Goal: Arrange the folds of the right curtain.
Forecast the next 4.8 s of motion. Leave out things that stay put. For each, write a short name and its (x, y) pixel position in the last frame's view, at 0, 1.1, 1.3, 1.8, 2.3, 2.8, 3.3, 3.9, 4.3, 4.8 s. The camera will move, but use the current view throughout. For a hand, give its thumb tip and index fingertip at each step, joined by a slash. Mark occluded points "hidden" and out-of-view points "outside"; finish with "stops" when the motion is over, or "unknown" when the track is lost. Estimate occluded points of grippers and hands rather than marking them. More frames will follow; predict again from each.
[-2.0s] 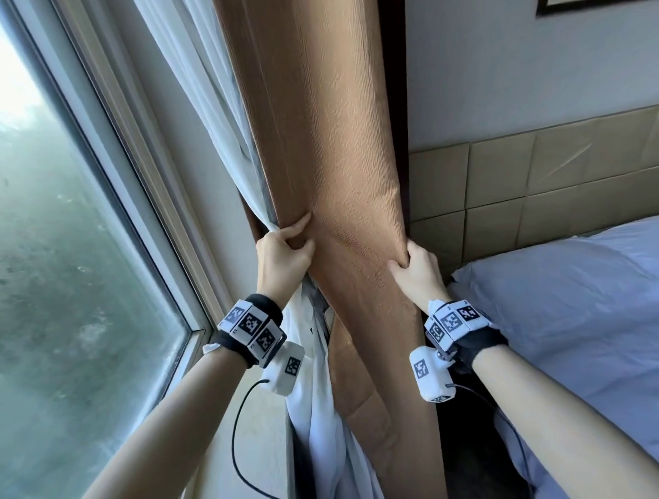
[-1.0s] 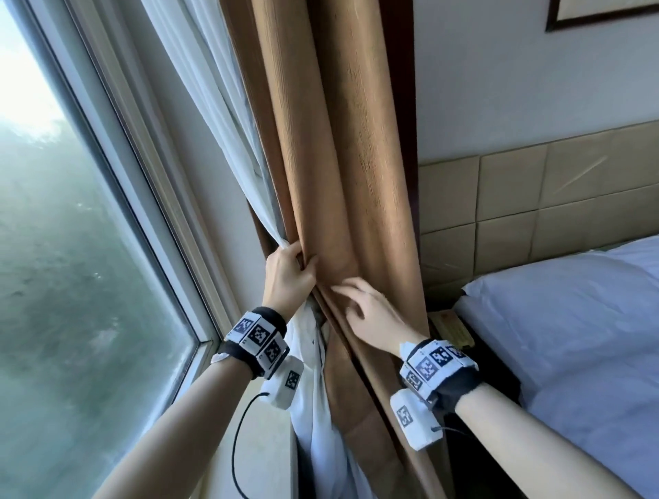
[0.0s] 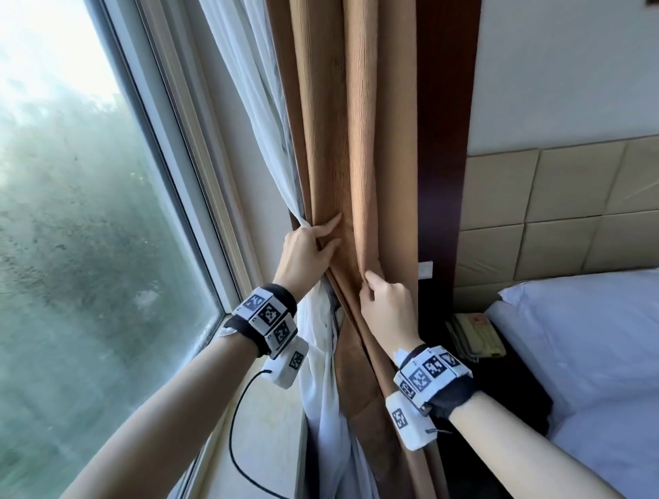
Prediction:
tan curtain: (355, 237) (366, 219) (365, 212) (358, 221) (350, 221) (385, 232) (368, 225) (354, 238) (349, 223) (368, 230)
white sheer curtain: (291, 196) (301, 191) (297, 188) (289, 188) (283, 188) (267, 192) (304, 195) (286, 199) (280, 198) (308, 198)
left hand: (335, 238)/(338, 212) (333, 241)/(353, 225) (329, 240)/(351, 225) (323, 239)/(344, 225) (321, 239)/(341, 225) (301, 242)/(321, 225) (357, 228)/(359, 228) (314, 249)/(323, 196) (306, 247)/(323, 217) (334, 245)/(348, 217)
right hand: (368, 288)/(364, 286) (397, 261)/(438, 221) (387, 253)/(420, 226) (401, 264)/(408, 270) (382, 301)/(377, 305) (506, 292)/(509, 293) (381, 327)/(381, 314) (396, 264)/(398, 248) (394, 264)/(397, 266) (375, 291)/(378, 276)

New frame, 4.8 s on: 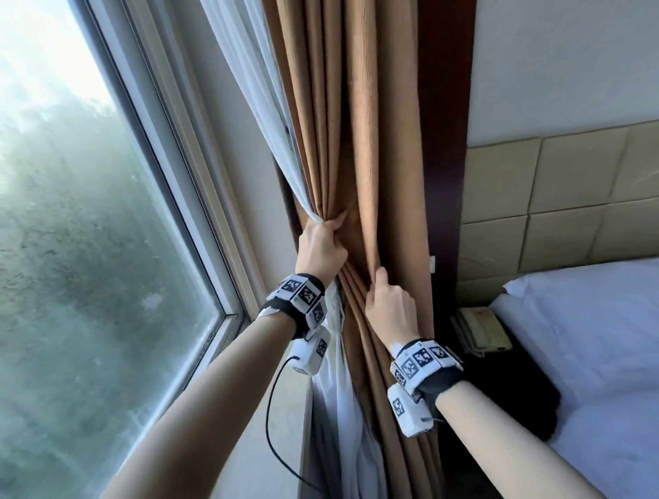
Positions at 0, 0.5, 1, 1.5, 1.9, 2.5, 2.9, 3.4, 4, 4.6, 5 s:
tan curtain: (366, 226) (352, 227) (356, 228) (353, 226) (363, 217) (352, 222) (354, 219) (360, 214) (340, 212) (322, 185) (334, 203)
white sheer curtain: (303, 196) (280, 196) (288, 198) (292, 193) (297, 194) (287, 199) (279, 195) (307, 193) (273, 189) (253, 181) (265, 188)
left hand: (331, 242)/(345, 213) (315, 249)/(324, 215) (315, 249)/(334, 217) (323, 244)/(338, 215) (363, 229)/(345, 223) (315, 245)/(338, 208) (313, 241)/(328, 217) (342, 241)/(353, 213) (315, 244)/(323, 230) (292, 235)/(293, 179) (297, 236)/(305, 183)
right hand: (374, 288)/(377, 273) (386, 284)/(364, 278) (394, 249)/(407, 235) (377, 291)/(383, 293) (366, 286)/(358, 284) (406, 236)/(434, 208) (407, 237)/(405, 237) (374, 287)/(377, 289) (383, 275)/(365, 266) (355, 223)/(356, 209) (395, 218)/(395, 224)

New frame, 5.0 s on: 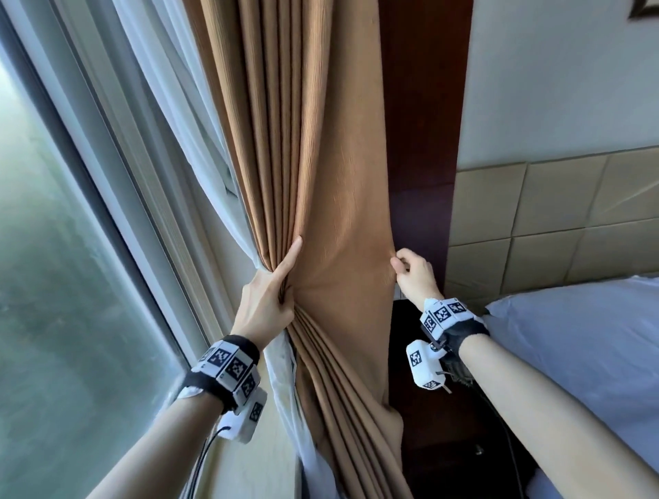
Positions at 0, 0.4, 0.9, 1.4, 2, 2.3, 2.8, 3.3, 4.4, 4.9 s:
tan curtain: (327, 247) (343, 259) (355, 263) (325, 249) (317, 249) (325, 247) (314, 259) (323, 274) (343, 279) (351, 282)
white sheer curtain: (245, 237) (251, 245) (278, 254) (241, 243) (251, 246) (270, 240) (247, 243) (257, 240) (262, 241) (277, 255)
left hand: (284, 291)/(296, 234) (301, 299)/(316, 270) (370, 302)/(345, 298) (295, 304)/(301, 255) (304, 295)/(311, 276) (350, 288)/(328, 279) (296, 294)/(293, 294) (303, 290)/(305, 285) (307, 291)/(311, 280) (336, 304)/(333, 292)
right hand: (395, 260)/(393, 266) (409, 306)/(410, 302) (354, 349)/(345, 302) (378, 278)/(404, 244) (362, 308)/(360, 302) (352, 341)/(348, 331) (349, 307)/(332, 307) (367, 267)/(389, 233) (418, 286)/(417, 285) (359, 347)/(361, 331)

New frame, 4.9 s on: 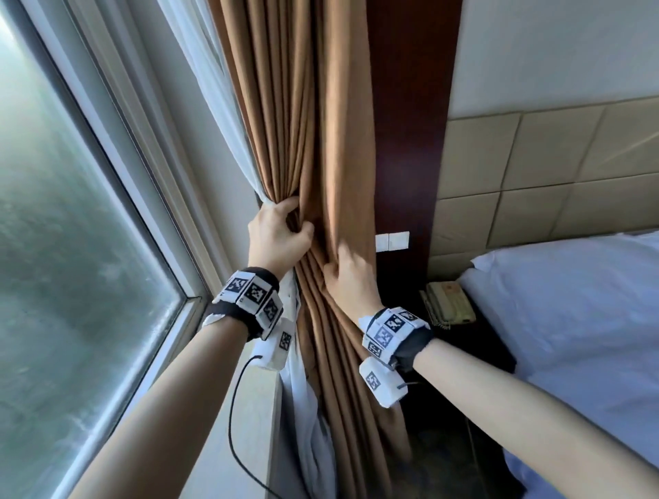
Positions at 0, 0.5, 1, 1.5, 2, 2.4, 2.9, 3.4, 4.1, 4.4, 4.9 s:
tan curtain: (324, 206) (302, 204) (291, 205) (296, 201) (313, 196) (312, 197) (298, 198) (298, 200) (305, 204) (329, 207) (320, 211)
white sheer curtain: (253, 175) (235, 174) (223, 164) (223, 159) (225, 153) (248, 161) (229, 169) (229, 163) (227, 163) (240, 164) (250, 174)
left hand: (309, 222)/(307, 213) (288, 227)/(287, 216) (270, 217)/(279, 206) (264, 209)/(275, 193) (272, 208)/(281, 191) (313, 196)/(306, 200) (294, 208)/(290, 213) (289, 207)/(285, 212) (284, 204)/(281, 206) (300, 205)/(289, 214) (311, 209)/(305, 226)
right hand: (331, 265)/(334, 253) (329, 248)/(310, 254) (333, 164)/(358, 161) (319, 151)/(330, 165) (375, 182)/(388, 177) (323, 236)/(327, 226) (311, 254)/(290, 222) (339, 160)/(345, 165) (365, 182)/(359, 188) (376, 213)/(387, 202) (324, 266)/(327, 230)

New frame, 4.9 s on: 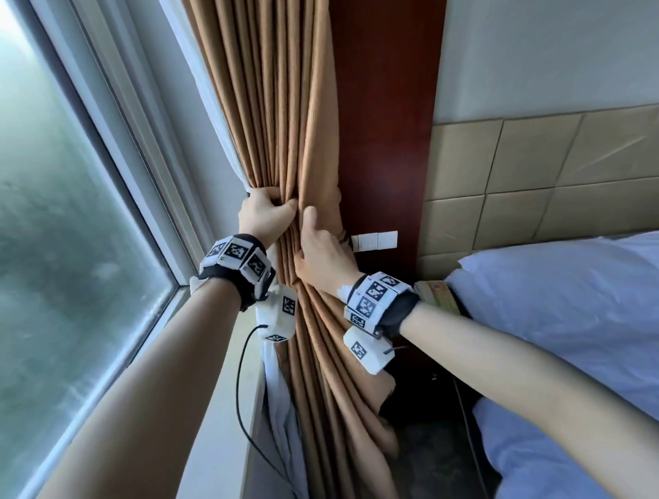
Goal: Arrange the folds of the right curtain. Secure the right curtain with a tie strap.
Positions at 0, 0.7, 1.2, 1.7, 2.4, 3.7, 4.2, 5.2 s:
tan curtain: (301, 201) (290, 216) (294, 223) (291, 228) (293, 215) (292, 204) (293, 197) (278, 178)
tan fabric tie strap: hidden hidden hidden (298, 334) (315, 284) (291, 348) (280, 347) (336, 242)
left hand: (293, 198)/(286, 214) (291, 203)/(280, 212) (289, 205)/(278, 212) (286, 205)/(275, 212) (290, 203)/(280, 211) (288, 205)/(277, 213) (292, 201)/(284, 209) (283, 205)/(270, 213)
right hand: (304, 250)/(308, 218) (314, 262)/(301, 231) (313, 341)/(295, 337) (302, 344)/(305, 329) (341, 284)/(358, 294) (305, 269)/(305, 283) (274, 296)/(286, 303) (379, 187)/(378, 188)

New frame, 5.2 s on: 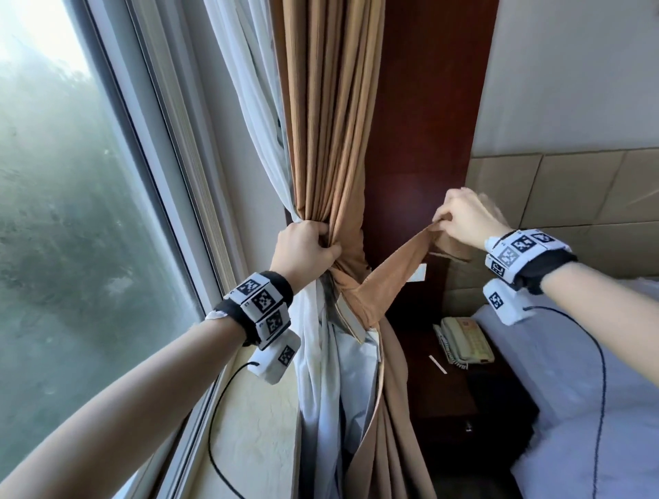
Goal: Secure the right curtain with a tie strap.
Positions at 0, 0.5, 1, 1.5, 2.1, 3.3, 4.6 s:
tan curtain: (335, 216) (340, 207) (347, 205) (355, 197) (355, 201) (361, 194) (349, 209)
white sheer curtain: (283, 196) (288, 195) (297, 193) (315, 194) (311, 207) (313, 204) (306, 200)
tan fabric tie strap: (383, 283) (366, 300) (363, 302) (379, 300) (378, 301) (386, 303) (362, 281)
left hand: (336, 244)/(325, 254) (341, 243)/(327, 253) (350, 243)/(336, 250) (369, 236)/(361, 226) (357, 246)/(359, 236) (311, 226)/(316, 230) (330, 248)/(314, 225)
right hand: (435, 226)/(433, 227) (365, 225)/(361, 220) (354, 213)/(338, 230) (342, 216)/(336, 197) (343, 212)/(346, 192) (352, 211)/(357, 188) (348, 213)/(367, 186)

